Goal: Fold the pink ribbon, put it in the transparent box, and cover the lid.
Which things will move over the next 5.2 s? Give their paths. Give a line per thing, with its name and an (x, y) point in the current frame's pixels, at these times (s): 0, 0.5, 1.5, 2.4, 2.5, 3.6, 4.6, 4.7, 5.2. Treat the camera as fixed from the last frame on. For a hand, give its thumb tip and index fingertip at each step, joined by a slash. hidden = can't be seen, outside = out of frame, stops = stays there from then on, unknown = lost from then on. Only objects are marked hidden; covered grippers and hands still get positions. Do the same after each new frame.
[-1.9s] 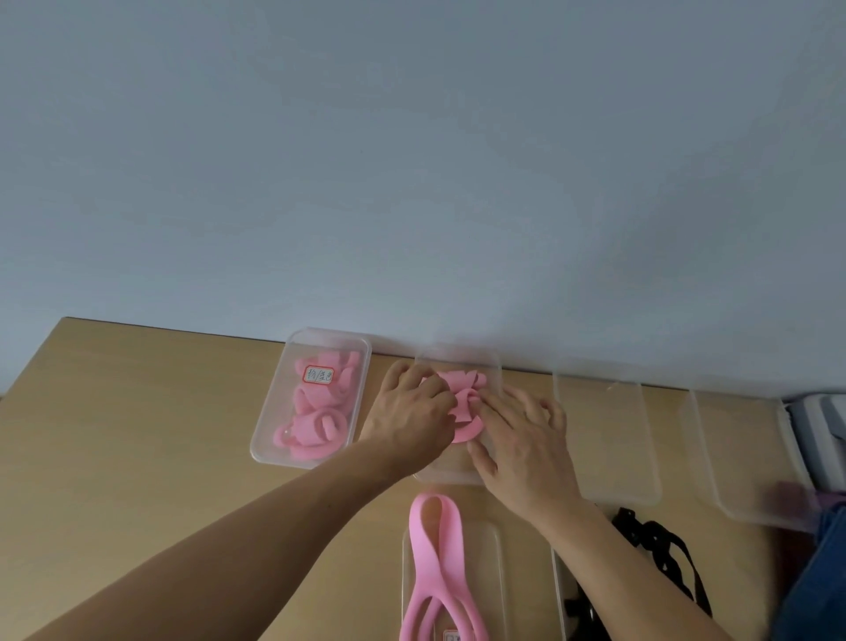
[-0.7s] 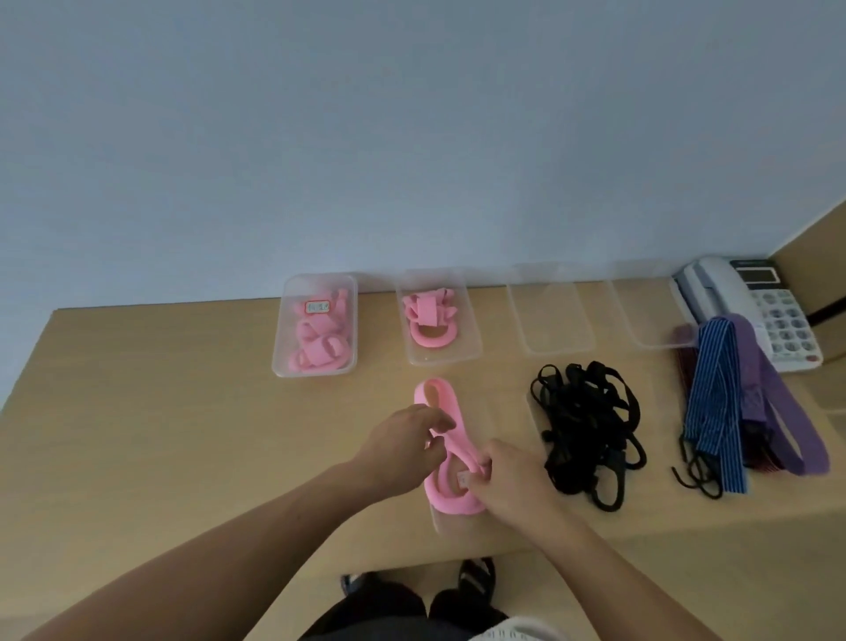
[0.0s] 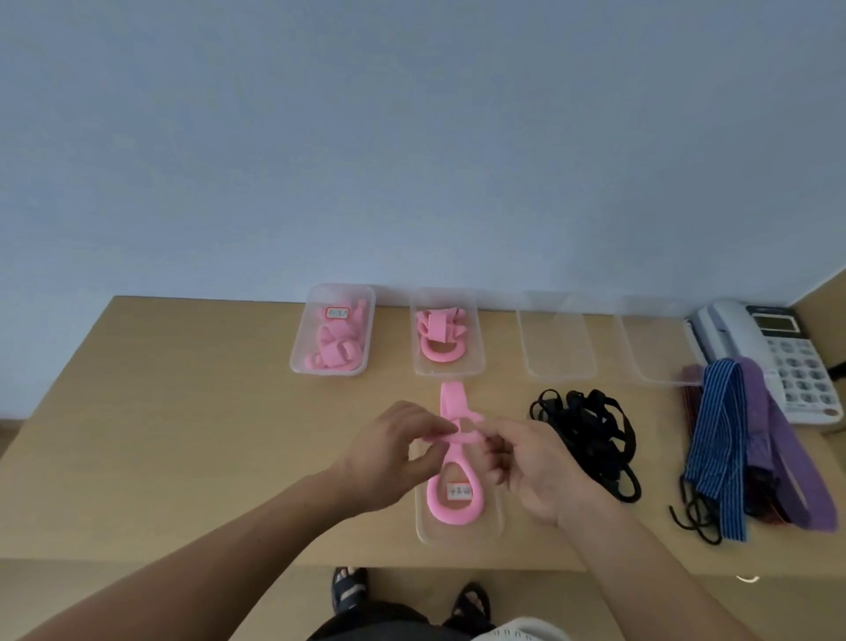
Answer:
pink rubber band with loop handles: (455, 443) (460, 437) (473, 419) (475, 417) (476, 418) (470, 419) (477, 402) (479, 405) (469, 408)
left hand: (449, 446)/(454, 431) (478, 374)/(482, 352) (484, 347)/(481, 364) (480, 373)/(477, 372) (483, 369)/(478, 373) (471, 392)/(466, 374) (481, 384)/(468, 365) stops
right hand: (477, 430)/(474, 437) (501, 362)/(490, 377) (488, 360)/(491, 352) (482, 374)/(499, 364) (482, 377)/(498, 368) (477, 385)/(479, 370) (486, 375)/(494, 357) (487, 377)/(494, 355) (486, 388)/(493, 361)

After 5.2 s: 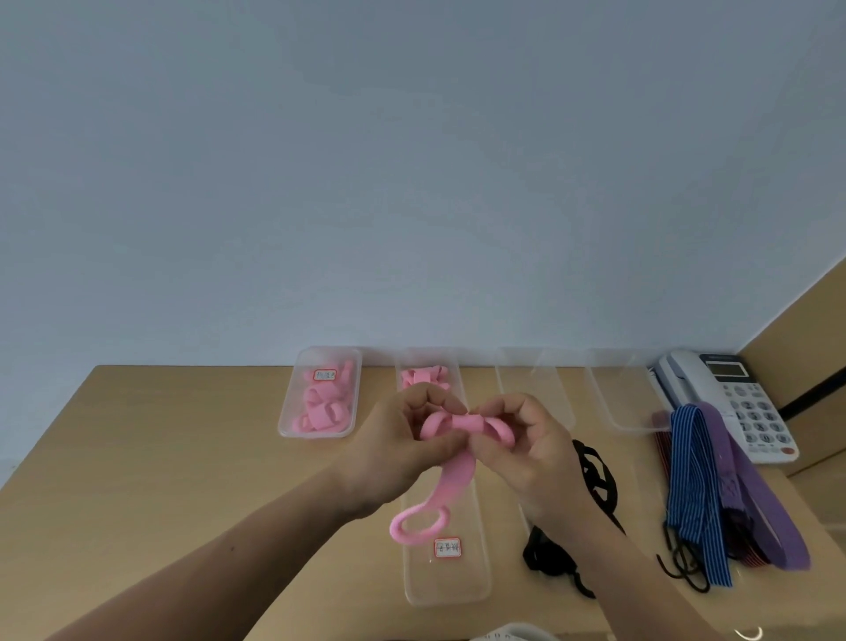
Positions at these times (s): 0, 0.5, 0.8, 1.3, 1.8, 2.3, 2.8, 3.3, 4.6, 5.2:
pink rubber band with loop handles: (459, 463) (467, 462) (463, 467) (462, 465) (460, 461) (469, 446) (464, 444) (464, 455) (475, 430) (470, 430)
left hand: (465, 436)/(461, 422) (463, 446)/(459, 426) (465, 436)/(463, 420) (462, 450)/(461, 414) (470, 435)/(455, 426) (471, 439)/(461, 403) (458, 455)/(453, 427) (477, 432)/(460, 416) (475, 435)/(466, 411) (465, 453)/(465, 430)
right hand: (473, 442)/(478, 417) (468, 437)/(473, 421) (468, 447)/(477, 420) (476, 433)/(474, 430) (468, 451)/(472, 423) (471, 422)/(473, 414) (464, 445)/(471, 412) (478, 434)/(472, 410) (478, 426)/(475, 406) (470, 433)/(476, 409)

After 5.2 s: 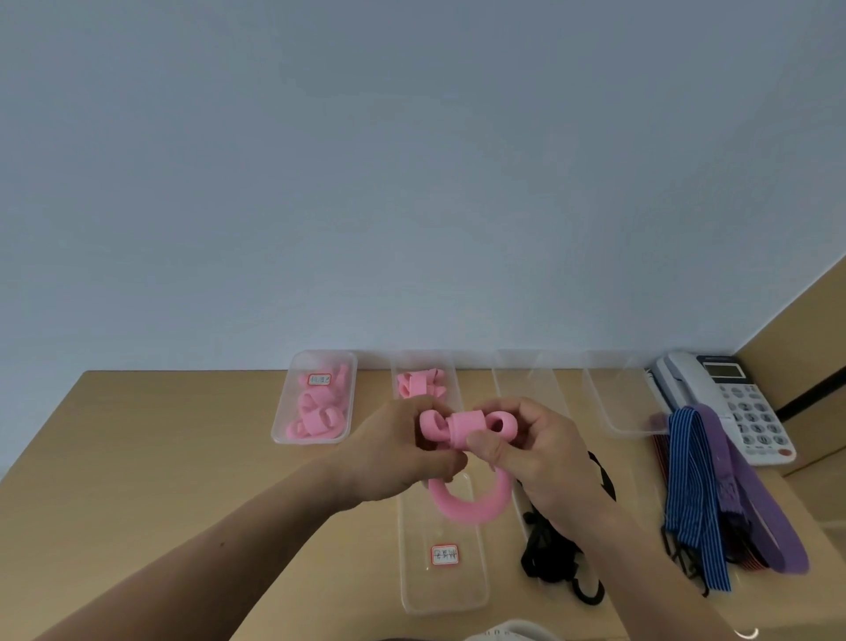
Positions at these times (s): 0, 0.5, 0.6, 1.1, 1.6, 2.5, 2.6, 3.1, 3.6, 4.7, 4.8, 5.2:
pink rubber band with loop handles: (467, 439) (462, 446) (463, 447) (471, 441) (477, 432) (433, 427) (425, 425) (408, 441) (426, 415) (425, 428) (425, 429) (428, 421)
left hand: (462, 462)/(462, 438) (466, 459)/(465, 425) (465, 461)/(470, 428) (457, 452)/(467, 425) (463, 430)/(459, 424) (426, 419)/(428, 406) (415, 417)/(421, 408) (396, 420)/(402, 421) (401, 415)/(406, 396) (413, 430)/(414, 427) stops
right hand: (467, 442)/(474, 417) (478, 438)/(472, 416) (473, 424)/(465, 420) (473, 440)/(477, 421) (486, 423)/(486, 407) (435, 429)/(446, 407) (423, 428)/(436, 406) (394, 455)/(400, 421) (432, 420)/(437, 406) (434, 421)/(434, 422) (431, 417)/(432, 423) (444, 418)/(443, 413)

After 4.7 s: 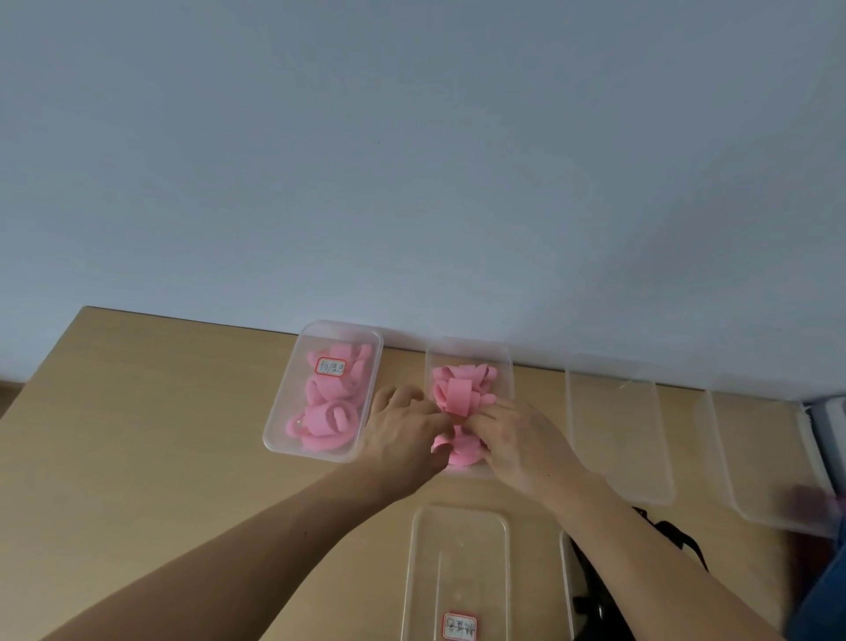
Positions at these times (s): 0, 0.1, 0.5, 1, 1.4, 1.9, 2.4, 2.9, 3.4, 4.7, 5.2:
transparent lid with label: (457, 588) (457, 588) (457, 588) (457, 588) (457, 588) (458, 592) (453, 581) (467, 437) (472, 408) stops
left hand: (443, 456)/(445, 449) (445, 445)/(448, 441) (444, 454)/(445, 446) (442, 455)/(447, 444) (425, 546)/(441, 528) (411, 559)/(415, 520) (401, 545)/(397, 511) (410, 412)/(410, 413) (424, 387)/(424, 385) (495, 405)/(467, 351) (496, 398)/(471, 345)
right hand: (473, 444)/(473, 442) (469, 442)/(471, 443) (486, 451)/(487, 436) (481, 461)/(484, 435) (467, 565)/(500, 527) (431, 599)/(508, 567) (464, 559)/(481, 554) (479, 408)/(497, 415) (488, 369)/(503, 382) (507, 347)/(502, 362) (514, 401)/(510, 402)

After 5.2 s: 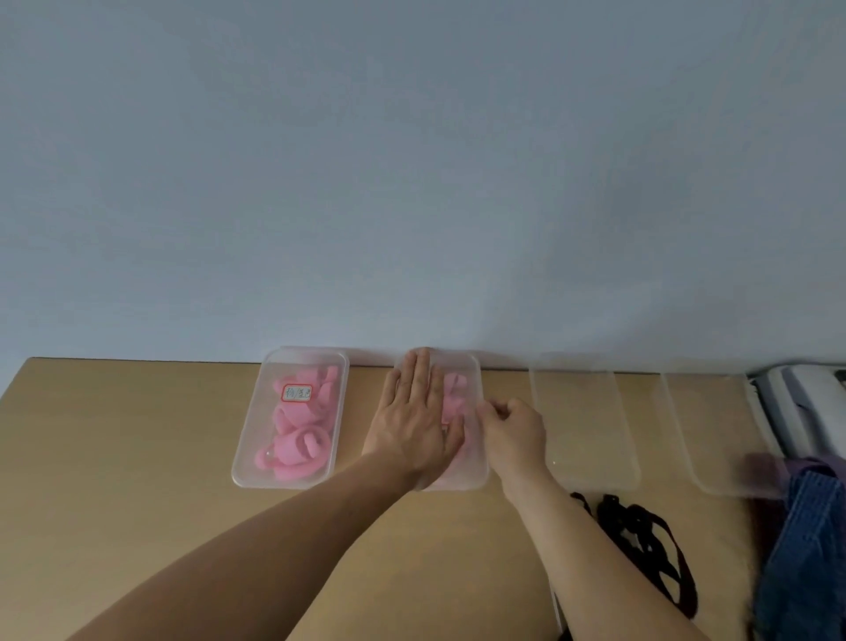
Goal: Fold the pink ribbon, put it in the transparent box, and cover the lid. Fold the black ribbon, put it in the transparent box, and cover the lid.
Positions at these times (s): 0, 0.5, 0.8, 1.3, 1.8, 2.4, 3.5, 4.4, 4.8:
transparent lid with label: (442, 420) (442, 420) (445, 422) (447, 421) (460, 445) stops
black strap with hooks: (645, 545) (645, 545) (645, 545) (645, 545) (596, 555) (616, 552) (739, 479) (692, 427) (699, 431)
left hand: (462, 407)/(435, 356) (461, 411)/(434, 358) (461, 411)/(434, 358) (472, 447)/(449, 394) (562, 538)/(569, 512) (648, 583)/(643, 541) outside (694, 489)/(737, 499) (814, 554)/(795, 557)
right hand: (482, 407)/(478, 408) (482, 464)/(481, 463) (479, 469)/(482, 467) (492, 469)/(490, 474) (655, 541)/(651, 529) (703, 578)/(702, 568) outside outside outside

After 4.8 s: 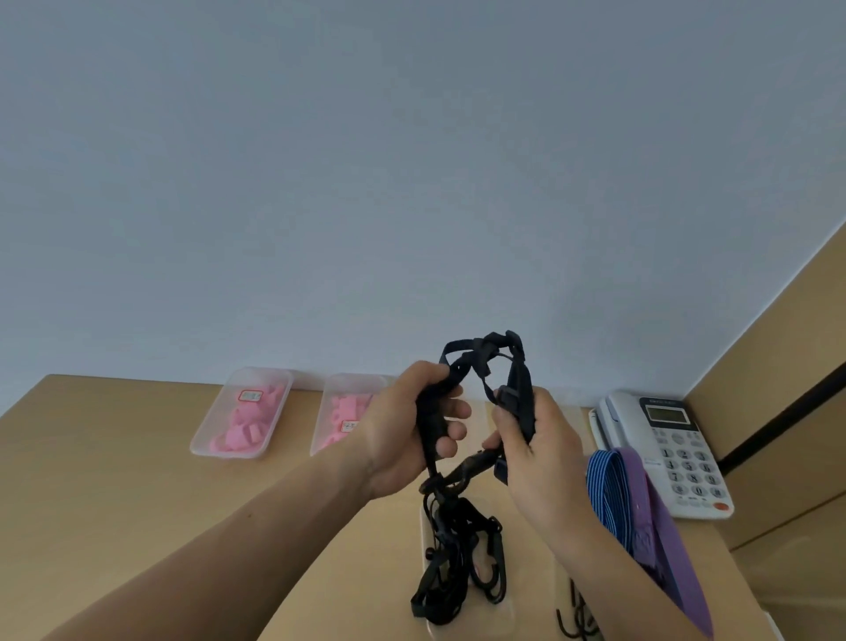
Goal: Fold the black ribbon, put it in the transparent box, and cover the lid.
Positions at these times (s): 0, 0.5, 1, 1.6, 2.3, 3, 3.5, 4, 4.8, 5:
black strap with hooks: (486, 390) (520, 399) (510, 407) (503, 402) (518, 408) (508, 412) (501, 408) (498, 410) (500, 431) (504, 430)
left hand: (454, 377)/(463, 394) (476, 395)/(489, 392) (504, 408)/(543, 408) (491, 388)/(485, 381) (498, 397)/(481, 414) (468, 398)/(466, 388) (478, 400)/(463, 414) (465, 400)/(466, 378) (461, 408)/(468, 407) (455, 407)/(475, 392)
right hand: (497, 405)/(496, 403) (533, 381)/(511, 386) (543, 382)/(491, 382) (515, 374)/(494, 409) (525, 372)/(499, 403) (518, 360)/(481, 400) (511, 371)/(474, 411) (491, 377)/(481, 427) (507, 372)/(462, 419) (508, 375)/(469, 407)

